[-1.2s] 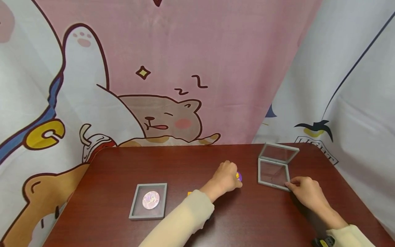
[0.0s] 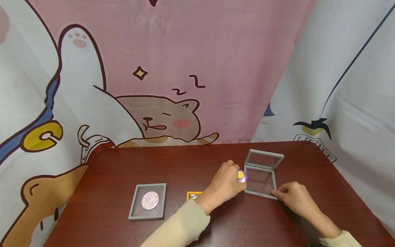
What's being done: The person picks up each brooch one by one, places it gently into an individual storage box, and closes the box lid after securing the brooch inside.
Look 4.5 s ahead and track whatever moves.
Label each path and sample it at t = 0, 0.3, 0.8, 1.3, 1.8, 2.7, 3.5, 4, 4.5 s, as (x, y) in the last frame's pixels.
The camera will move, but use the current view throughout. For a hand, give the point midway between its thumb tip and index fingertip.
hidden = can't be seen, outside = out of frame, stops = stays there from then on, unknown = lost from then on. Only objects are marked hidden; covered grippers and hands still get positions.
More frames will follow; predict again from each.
round purple and yellow brooch: (241, 176) (246, 181) (248, 185) (249, 188) (248, 195) (246, 200) stops
gray storage box with clear hinged lid: (260, 177) (257, 181) (253, 187) (250, 192) (247, 197) stops
left hand: (246, 182) (249, 184) (252, 189) (253, 193) (252, 200) (250, 206) (249, 203) (256, 191) (242, 174)
right hand: (280, 196) (276, 200) (273, 207) (270, 212) (268, 216) (268, 216) unknown

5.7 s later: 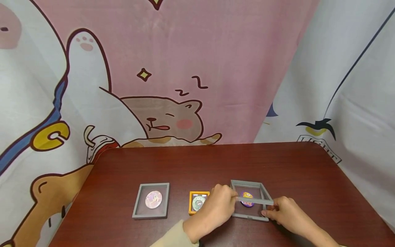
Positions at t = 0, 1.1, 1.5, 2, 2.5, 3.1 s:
left hand: (243, 200) (238, 218) (240, 217) (234, 216) stops

